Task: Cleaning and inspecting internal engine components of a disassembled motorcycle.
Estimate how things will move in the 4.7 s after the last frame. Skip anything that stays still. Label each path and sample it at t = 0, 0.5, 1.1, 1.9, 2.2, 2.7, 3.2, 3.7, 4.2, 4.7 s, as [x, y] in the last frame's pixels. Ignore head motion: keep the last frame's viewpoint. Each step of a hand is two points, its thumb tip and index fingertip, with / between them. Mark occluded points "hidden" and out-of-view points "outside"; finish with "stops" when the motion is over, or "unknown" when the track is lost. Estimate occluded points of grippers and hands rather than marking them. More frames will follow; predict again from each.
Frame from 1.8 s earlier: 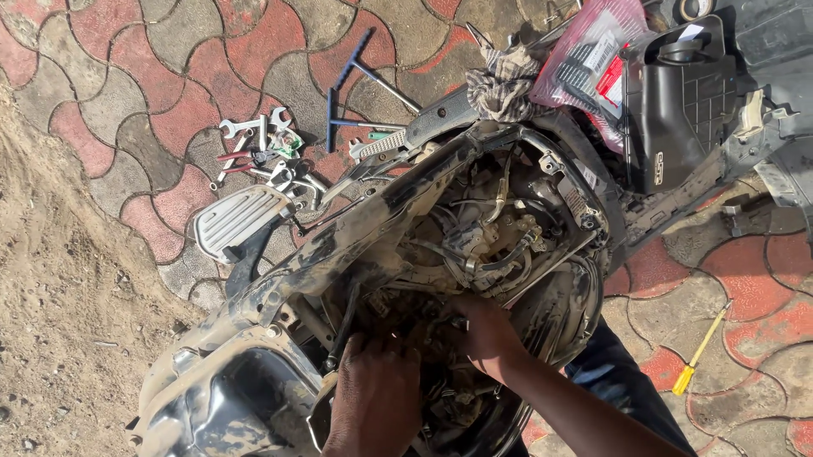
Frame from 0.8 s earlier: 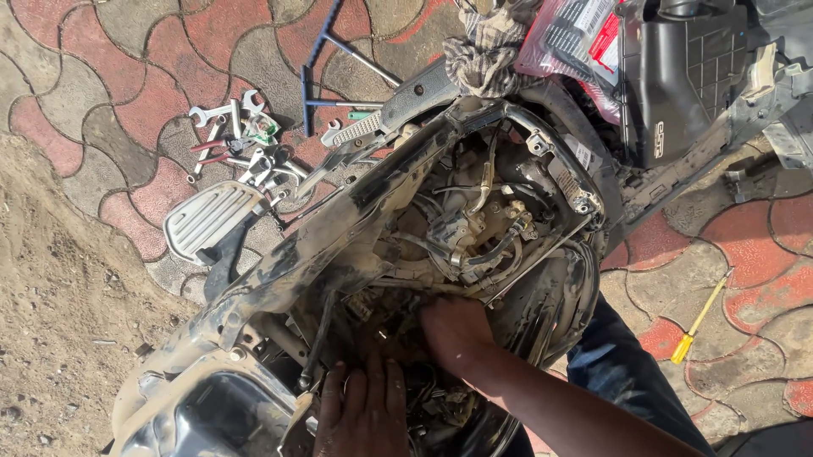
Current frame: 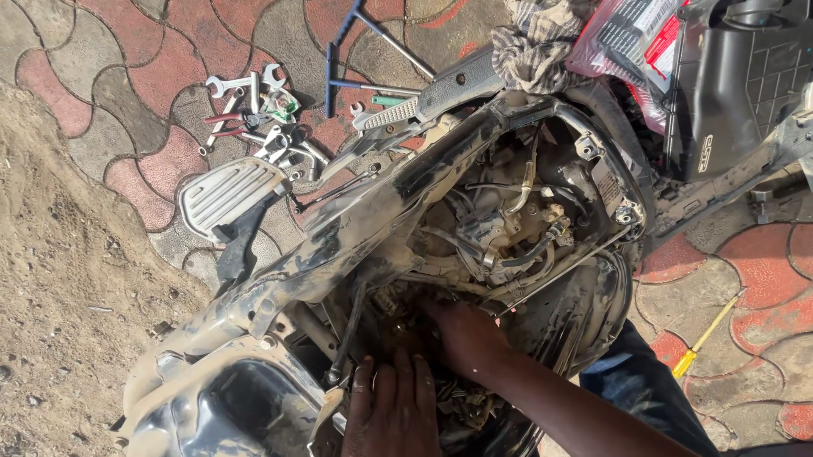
right hand: [445, 345]/[420, 299] [443, 327]/[427, 308] [433, 324]/[437, 315] [427, 338]/[412, 315] [423, 343]/[411, 318] [415, 342]/[411, 322] [425, 332]/[419, 320] [424, 321]/[413, 292] [436, 349]/[435, 313] [451, 337]/[437, 307]

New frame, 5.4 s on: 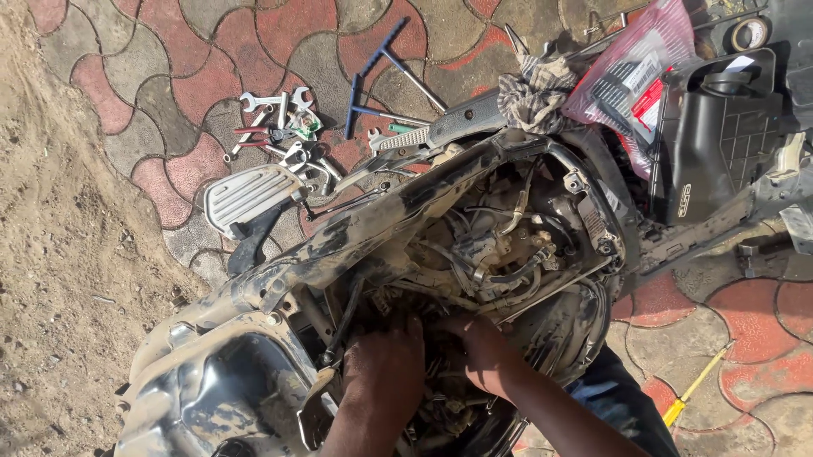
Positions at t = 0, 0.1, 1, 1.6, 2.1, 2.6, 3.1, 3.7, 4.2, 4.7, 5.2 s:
left hand: [409, 364]/[411, 324] [405, 360]/[410, 319] [409, 344]/[410, 338] [413, 306]/[411, 300] [395, 294]/[400, 275] [318, 307]/[307, 264] [315, 313]/[300, 257] [317, 314]/[302, 256] [318, 310]/[304, 253] [315, 306]/[303, 252] [310, 311]/[296, 257]
right hand: [459, 351]/[436, 332] [451, 345]/[431, 330] [444, 357]/[432, 301] [447, 332]/[443, 309] [449, 350]/[448, 341] [442, 341]/[445, 346] [415, 347]/[422, 352] [410, 343]/[416, 318] [426, 348]/[435, 348] [422, 346]/[434, 351] [401, 349]/[427, 329]

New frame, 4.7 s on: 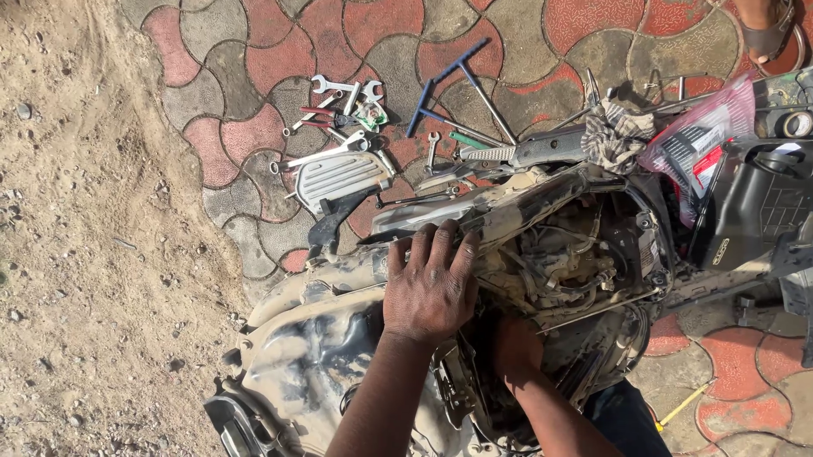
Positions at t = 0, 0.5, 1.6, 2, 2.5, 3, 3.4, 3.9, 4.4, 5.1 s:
right hand: [488, 325]/[496, 331] [472, 326]/[491, 312] [507, 343]/[506, 342] [500, 322]/[495, 326] [480, 309]/[484, 308] [487, 313]/[493, 301] [475, 330]/[481, 321] [481, 324]/[485, 303] [491, 325]/[501, 311] [474, 312]/[474, 320]

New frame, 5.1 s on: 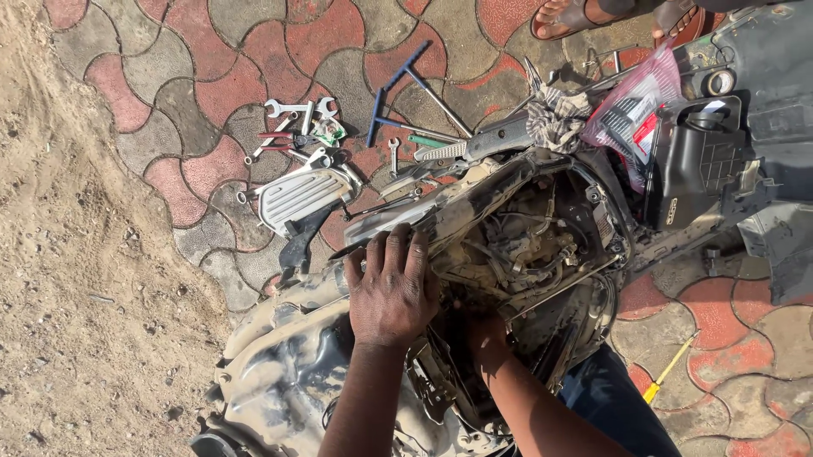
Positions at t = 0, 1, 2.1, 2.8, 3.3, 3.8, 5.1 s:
left hand: [428, 270]/[415, 229] [427, 266]/[415, 222] [439, 259]/[423, 222] [438, 257]/[430, 222] [440, 249]/[432, 224] [439, 254]/[434, 223] [433, 257]/[427, 219]
right hand: [454, 307]/[456, 315] [458, 316]/[463, 311] [457, 312]/[470, 293] [472, 314]/[476, 300] [472, 311]/[471, 306] [493, 293]/[489, 292] [460, 313]/[472, 300]

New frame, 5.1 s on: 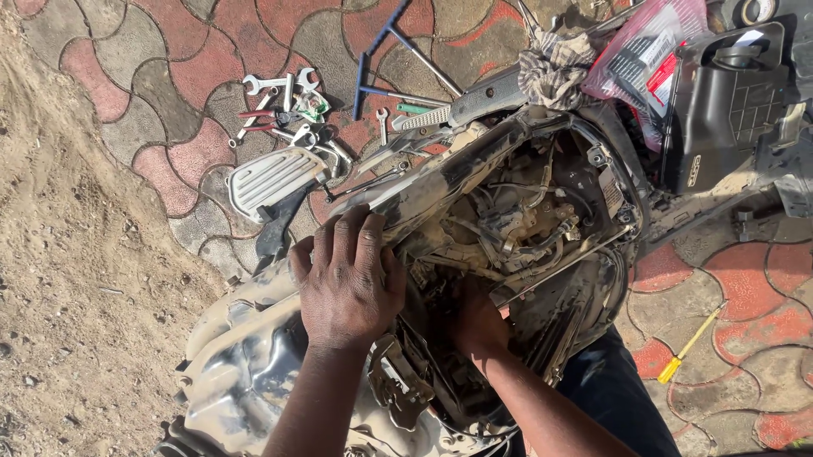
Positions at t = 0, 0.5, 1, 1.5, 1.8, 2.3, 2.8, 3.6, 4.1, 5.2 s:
bent metal bracket: [804, 121] [804, 121] [804, 121] [804, 121] [804, 121] [804, 121] [804, 121] [804, 121] [804, 121] [727, 205]
left hand: [386, 256]/[374, 212] [386, 258]/[370, 214] [381, 256]/[368, 212] [384, 256]/[371, 212] [386, 258]/[373, 213] [391, 256]/[376, 211] [377, 274]/[358, 231] [372, 277]/[344, 241] [372, 270]/[352, 236] [388, 254]/[362, 208]
right hand: [442, 308]/[456, 293] [446, 310]/[458, 294] [454, 320]/[456, 311] [441, 320]/[445, 317] [445, 324]/[439, 315] [453, 297]/[457, 298] [453, 311]/[451, 303] [675, 224]/[679, 238] [751, 159]/[743, 162] [712, 213]/[715, 207]

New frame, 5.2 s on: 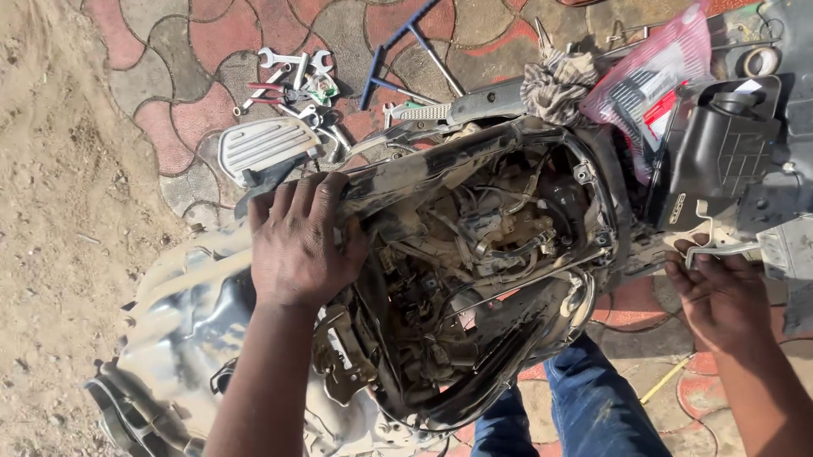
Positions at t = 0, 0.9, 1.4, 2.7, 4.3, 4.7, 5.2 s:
bent metal bracket: [711, 250] [527, 299] [502, 305] [733, 227] hidden hidden hidden
left hand: [350, 231]/[330, 176] [348, 232]/[330, 178] [346, 235]/[326, 180] [354, 233]/[332, 182] [357, 230]/[334, 184] [349, 233]/[326, 188] [346, 237]/[321, 194]
right hand: [695, 261]/[698, 255] [558, 307]/[546, 287] [561, 305]/[544, 288] [728, 244]/[739, 238] [694, 240]/[698, 243] [407, 313]/[423, 299] [401, 293]/[409, 267]

